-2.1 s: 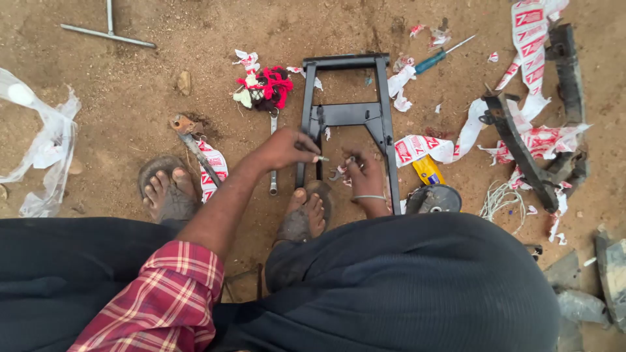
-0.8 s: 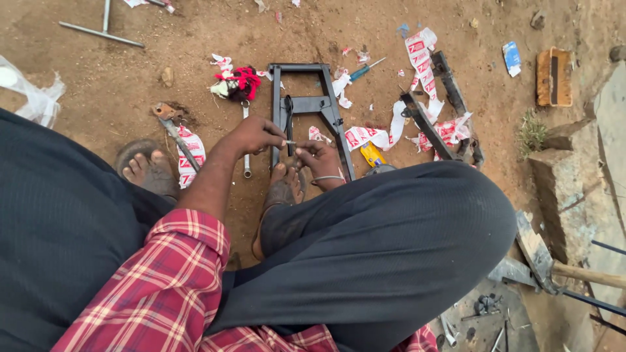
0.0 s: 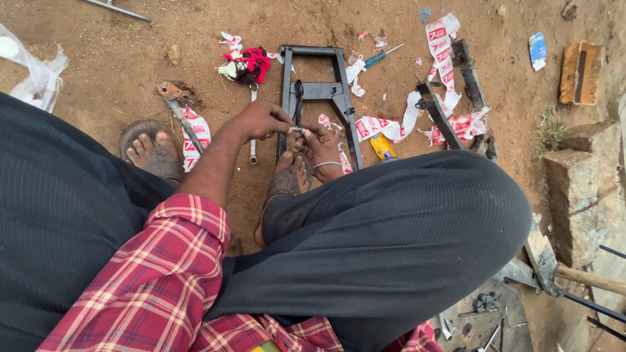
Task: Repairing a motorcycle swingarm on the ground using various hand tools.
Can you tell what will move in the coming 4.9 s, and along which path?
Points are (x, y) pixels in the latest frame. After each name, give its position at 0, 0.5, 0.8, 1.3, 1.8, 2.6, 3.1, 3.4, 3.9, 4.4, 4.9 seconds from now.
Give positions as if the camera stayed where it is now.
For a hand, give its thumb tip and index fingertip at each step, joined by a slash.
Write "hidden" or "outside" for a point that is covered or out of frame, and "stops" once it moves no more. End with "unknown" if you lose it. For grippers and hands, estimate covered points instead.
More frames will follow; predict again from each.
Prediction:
small brass-coloured bolt: (297, 129) (294, 131) (293, 132) (289, 140) (286, 128) (279, 104) (288, 97) (289, 96) stops
left hand: (287, 132)/(290, 128) (286, 132)/(287, 126) (285, 134)/(286, 128) (283, 139)/(285, 134) (281, 125)/(282, 122) (273, 104)/(274, 102) (285, 95)/(284, 91) (288, 94)/(288, 95) (288, 93)/(289, 99) (286, 87)/(286, 92) (284, 89)/(285, 96)
right hand: (307, 132)/(302, 125) (298, 137)/(296, 127) (300, 132)/(295, 137) (299, 134)/(292, 143) (299, 146)/(293, 128) (292, 138)/(302, 130) (290, 137)/(297, 123) (288, 136)/(295, 124) (287, 135)/(295, 122) (287, 131)/(294, 121) (290, 130)/(296, 119)

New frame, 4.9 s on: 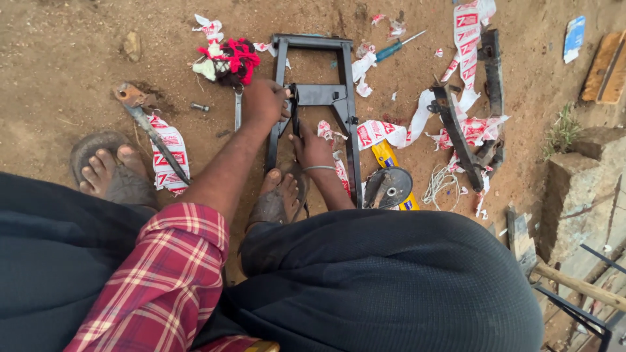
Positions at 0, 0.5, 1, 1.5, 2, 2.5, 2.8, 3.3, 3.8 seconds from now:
black metal rod with flattened ends: (296, 132) (292, 136) (288, 133) (295, 141) (292, 140) (293, 151) (295, 155) (294, 151) (306, 148)
left hand: (287, 90)/(287, 97) (283, 90)/(283, 92) (280, 98)/(281, 99) (289, 122)/(283, 99) (284, 120)/(282, 98) (286, 121)/(289, 102) (285, 124)/(287, 101) (288, 128)/(284, 96) (291, 132)/(281, 98)
right hand: (291, 137)/(299, 121) (287, 143)/(298, 116) (284, 142)/(296, 117) (291, 139)/(299, 116) (290, 146)/(295, 121) (288, 153)/(301, 128) (290, 154)/(299, 130) (291, 157)/(298, 134) (300, 154)/(302, 126)

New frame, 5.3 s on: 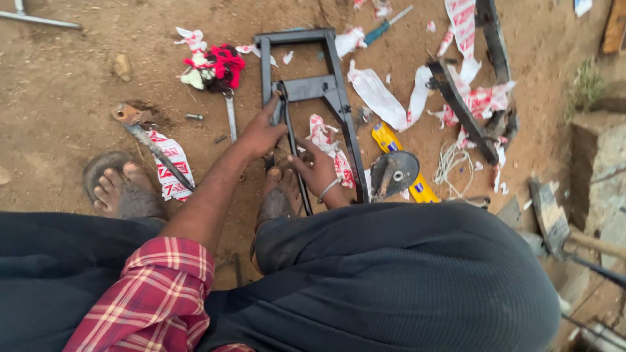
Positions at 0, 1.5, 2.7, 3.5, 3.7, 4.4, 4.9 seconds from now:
black metal rod with flattened ends: (293, 149) (293, 139) (293, 139) (287, 150) (288, 146) stops
long silver ring spanner: (232, 122) (232, 137) (288, 120) (286, 87) (276, 90) (263, 69) (226, 88)
left hand: (281, 128)/(274, 92) (240, 133)/(223, 128) (214, 99)/(214, 106) (302, 142)/(294, 146) (289, 137)/(291, 139) (295, 133)/(293, 136) (292, 130)/(293, 134)
right hand: (290, 159)/(296, 140) (251, 175)/(253, 167) (290, 153)/(297, 149) (317, 90)/(312, 82) (298, 86)/(294, 79) (290, 69)/(297, 61) (255, 80)/(261, 71)

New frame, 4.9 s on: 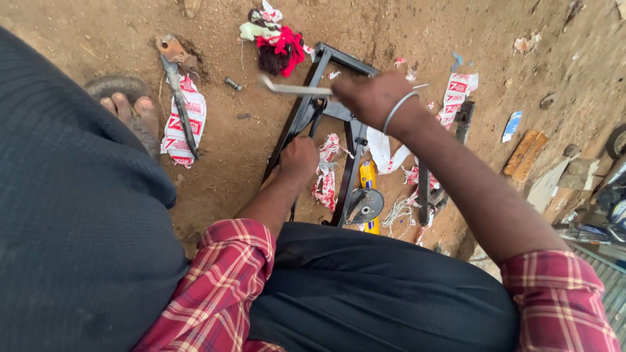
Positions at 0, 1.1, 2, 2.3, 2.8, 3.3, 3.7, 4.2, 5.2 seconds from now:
black metal rod with flattened ends: (306, 154) (305, 154) (319, 162) (319, 162) (326, 161) stops
small brass-coloured bolt: (318, 103) (318, 103) (318, 103) (318, 103) (318, 103) (324, 111) (327, 110) (330, 113) (325, 111)
long silver ring spanner: (313, 91) (323, 96) (334, 165) (331, 153) (334, 177) stops
left hand: (311, 147)/(308, 150) (313, 141)/(308, 144) (239, 55)/(239, 49) (296, 91)/(292, 84) (329, 141)/(318, 144) (327, 145)/(315, 145) (329, 142)/(317, 141) stops
right hand: (340, 96)/(346, 91) (349, 104)/(350, 99) (340, 186)/(343, 185) (333, 156)/(338, 149) (347, 121)/(346, 111) (335, 109)/(335, 110) (337, 105)/(334, 107) (338, 115)/(339, 112) (335, 117)/(330, 115)

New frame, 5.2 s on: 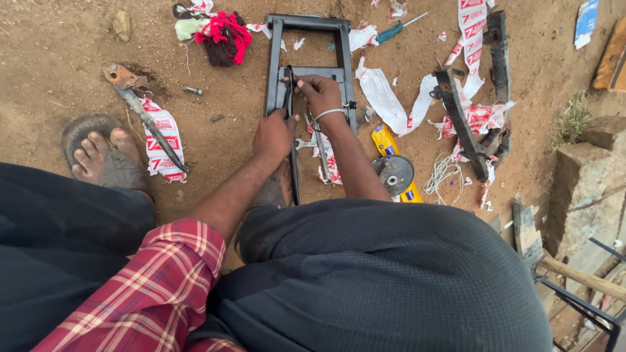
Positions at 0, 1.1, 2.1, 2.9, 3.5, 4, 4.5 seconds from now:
black metal rod with flattened ends: (291, 137) (296, 138) (290, 140) (297, 137) (290, 139) (294, 135) (311, 134)
small brass-coloured bolt: (291, 80) (287, 82) (286, 80) (290, 76) (296, 80) (322, 74) (351, 98)
left hand: (297, 117)/(288, 119) (297, 116)/(290, 123) (292, 114)/(280, 117) (297, 114)/(289, 121) (295, 116)/(283, 120) (297, 113)/(287, 117) (316, 113)/(313, 120)
right hand: (300, 84)/(295, 84) (293, 82)/(292, 78) (296, 81)/(294, 77) (293, 80)/(295, 61) (300, 83)/(301, 71) (322, 84)/(320, 76) (357, 107)/(355, 97)

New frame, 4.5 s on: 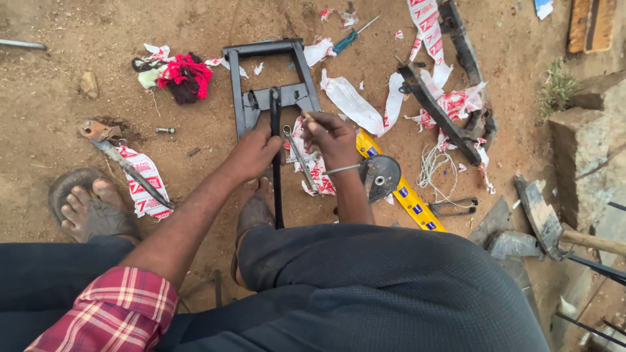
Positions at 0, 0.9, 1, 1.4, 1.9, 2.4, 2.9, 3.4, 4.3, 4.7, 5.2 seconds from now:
black metal rod with flattened ends: (276, 158) (308, 157) (307, 157) (300, 161) (180, 57) (194, 67) (212, 73) (201, 79) (195, 84) (208, 84) (199, 81)
small brass-coloured bolt: (306, 116) (340, 102) (339, 102) (346, 104) (306, 149) (282, 162) (276, 159) (263, 161) (257, 169) (257, 168) (252, 171)
left hand: (277, 138)/(278, 144) (320, 149)/(313, 134) (319, 147)/(312, 133) (318, 140)/(311, 126) (136, 12)/(153, 16) (147, 2)/outside (183, 5)/(190, 10) (165, 8)/outside outside outside (198, 52)/(208, 66)
right hand: (314, 124)/(311, 115) (344, 116)/(350, 100) (344, 115)/(351, 101) (347, 114)/(354, 102) (315, 156)/(319, 141) (292, 167)/(290, 155) (283, 166)/(282, 154) (268, 167)/(268, 154) (265, 164)/(252, 161) (267, 162)/(251, 160) (259, 165)/(257, 162)

